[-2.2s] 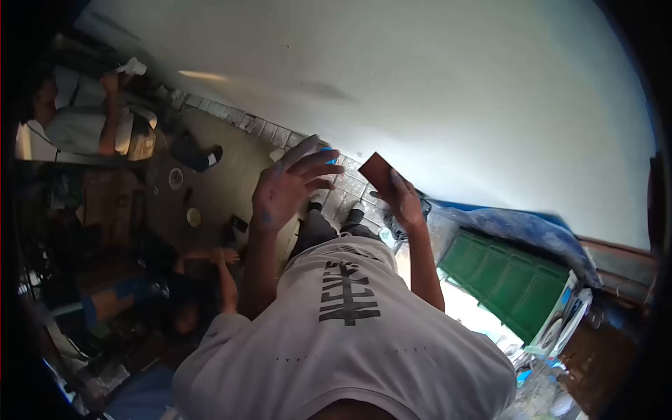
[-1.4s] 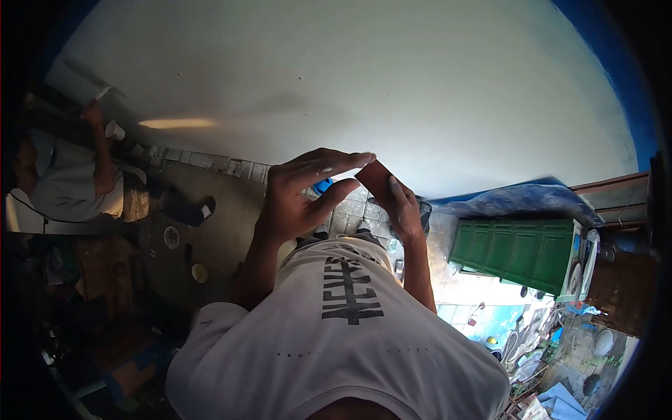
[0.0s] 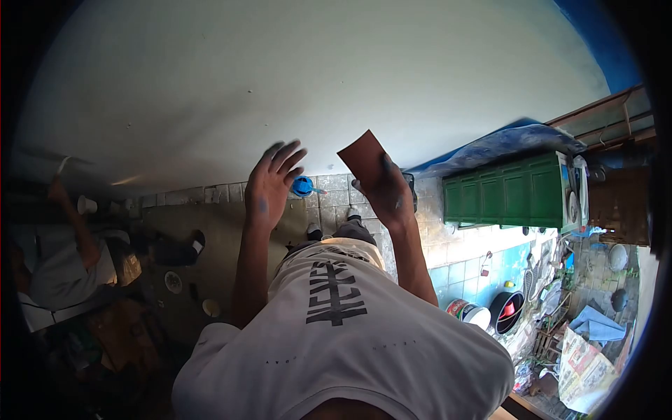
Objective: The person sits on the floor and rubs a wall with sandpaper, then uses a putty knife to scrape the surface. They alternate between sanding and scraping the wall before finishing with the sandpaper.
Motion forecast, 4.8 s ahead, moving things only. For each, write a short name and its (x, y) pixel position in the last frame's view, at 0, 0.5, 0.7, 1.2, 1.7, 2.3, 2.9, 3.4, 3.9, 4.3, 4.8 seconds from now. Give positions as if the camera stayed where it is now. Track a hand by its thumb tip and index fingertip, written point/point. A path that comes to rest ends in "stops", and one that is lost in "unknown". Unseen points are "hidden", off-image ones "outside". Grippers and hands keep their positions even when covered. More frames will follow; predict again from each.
sandpaper sheet: (363, 159) (362, 161) (346, 165) (394, 241) (411, 247) (396, 235) (394, 234) (384, 253) (363, 260) (369, 283) (351, 209)
left hand: (265, 160)/(285, 147) (251, 160)/(289, 140) (298, 175)/(308, 160) (251, 241)/(257, 243) (266, 255)/(267, 261) (313, 243)/(309, 240) (342, 255)/(336, 253) (352, 280)/(347, 278) (338, 292)/(333, 289) (345, 306)/(341, 308) (281, 237)/(282, 241)
right hand: (390, 159)/(369, 152) (409, 163)/(361, 143) (381, 160)/(342, 150) (402, 230)/(393, 230) (415, 242)/(397, 253) (399, 229)/(393, 248) (394, 233)/(394, 244) (382, 261)/(386, 259) (365, 266)/(365, 262) (374, 281)/(379, 285) (357, 214)/(346, 206)

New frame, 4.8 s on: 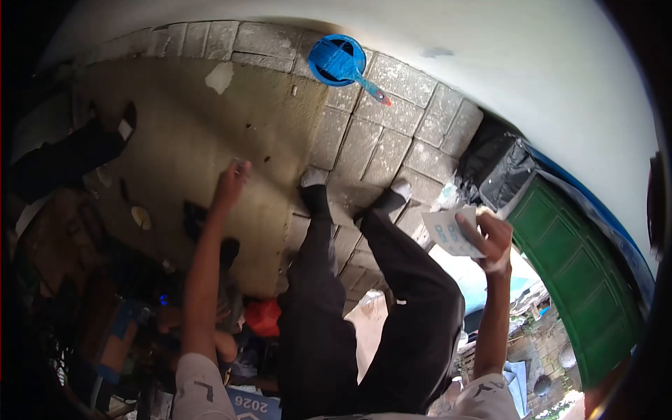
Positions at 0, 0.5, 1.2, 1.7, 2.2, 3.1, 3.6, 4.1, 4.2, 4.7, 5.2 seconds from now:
sandpaper sheet: (455, 231) (381, 104) (321, 43) (299, 108) (273, 210) (318, 92) (280, 133) (262, 179) (257, 188) (281, 172) (289, 160)
left hand: (242, 165)/(243, 170) (212, 151)/(199, 149) (216, 152)/(203, 151) unknown
right hand: (459, 249)/(452, 219) (397, 111)/(381, 100) (339, 48)/(324, 29) unknown

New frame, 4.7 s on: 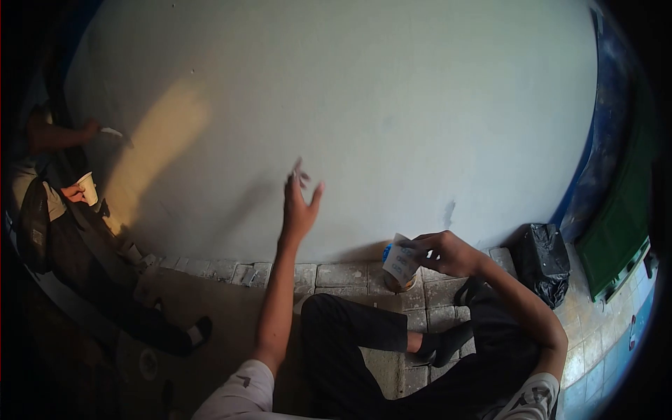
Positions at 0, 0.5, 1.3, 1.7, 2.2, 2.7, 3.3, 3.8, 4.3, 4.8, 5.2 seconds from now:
sandpaper sheet: (404, 257) (406, 250) (404, 253) (405, 251) (403, 256) (397, 253) (390, 255) (396, 240) (414, 220) (425, 222) (418, 223)
left hand: (323, 185)/(302, 162) (278, 96)/(257, 80) (272, 100)/(257, 87) (275, 99)/(259, 88) (263, 92)/(243, 80) (262, 88)/(257, 83) (264, 93)/(260, 94) (273, 92)/(273, 93) (352, 185)/(353, 188) (278, 237)/(274, 223) (309, 226)/(312, 219)
right hand: (417, 261)/(407, 255) (421, 252)/(410, 241) (421, 256)/(403, 237) (421, 254)/(405, 239) (420, 259)/(401, 240) (413, 254)/(399, 241) (404, 257)/(390, 243) (413, 241)/(397, 227) (433, 225)/(418, 203) (442, 227)/(429, 205) (433, 226)/(422, 208)

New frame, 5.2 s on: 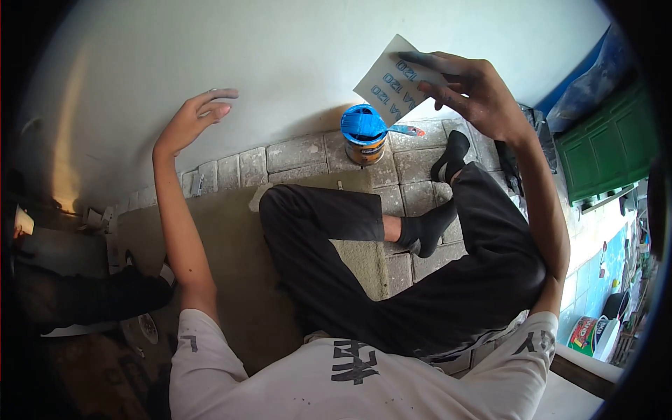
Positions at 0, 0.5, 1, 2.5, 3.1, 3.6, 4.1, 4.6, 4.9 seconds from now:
sandpaper sheet: (397, 81) (382, 81) (390, 83) (434, 179) (448, 178) (441, 184) (450, 168) (449, 148) (442, 147)
left hand: (230, 109)/(236, 98) (269, 121)/(265, 102) (299, 156)/(314, 134) (396, 153)/(396, 103) (382, 147)/(382, 141) (436, 183)/(433, 139) (393, 180)/(391, 171) (282, 163)/(281, 143) (295, 129)/(293, 107)
right hand: (423, 86)/(402, 58) (410, 87)/(387, 58) (415, 88)/(395, 59) (436, 165)/(421, 155) (454, 163)/(440, 162) (447, 174)/(427, 167) (456, 159)/(438, 145) (454, 139)/(442, 125) (447, 137)/(436, 125)

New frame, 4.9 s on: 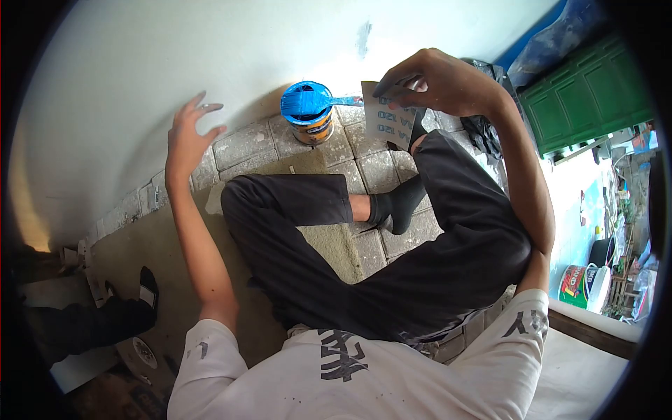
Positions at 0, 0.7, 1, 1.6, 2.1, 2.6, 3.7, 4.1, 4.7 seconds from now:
sandpaper sheet: (388, 114) (357, 74) (306, 17) hidden hidden outside outside outside (291, 8)
blue paint can with brush: (309, 111) (309, 111) (309, 111) (309, 111) (309, 111) (309, 111) (305, 108) (289, 107) (205, 133)
left hand: (226, 124)/(221, 100) (336, 91)/(333, 87) (288, 37)/(293, 45) (238, 154)/(250, 148) (251, 148)/(260, 143) (285, 151)/(273, 139) (327, 123)/(280, 104) (310, 121)/(267, 103) (222, 142)/(189, 136)
right hand: (393, 103)/(378, 91) (368, 63)/(352, 37) (326, 73)/(282, 11) unknown

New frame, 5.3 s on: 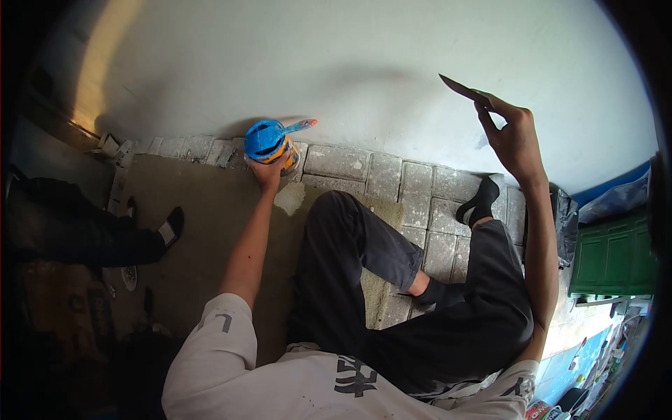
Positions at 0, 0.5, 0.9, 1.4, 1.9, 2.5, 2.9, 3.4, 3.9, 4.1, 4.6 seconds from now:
sandpaper sheet: (465, 91) (445, 102) (546, 30) (513, 13) (511, 9) (593, 50) (580, 40) outside (535, 9) outside outside
left hand: (288, 151)/(252, 146) (289, 160)/(252, 152) (280, 211)/(264, 202) (404, 199)/(409, 191) (399, 187)/(400, 178) (398, 185)/(399, 175) (398, 184)/(398, 172) (398, 182)/(398, 171) stops
right hand: (481, 109)/(477, 90) (459, 112)/(452, 94) (547, 44)/(545, 31) (512, 34)/outside (495, 23)/outside (572, 46)/(591, 38) (555, 44)/(566, 22) (521, 16)/outside (530, 30)/outside (517, 23)/outside (492, 18)/outside

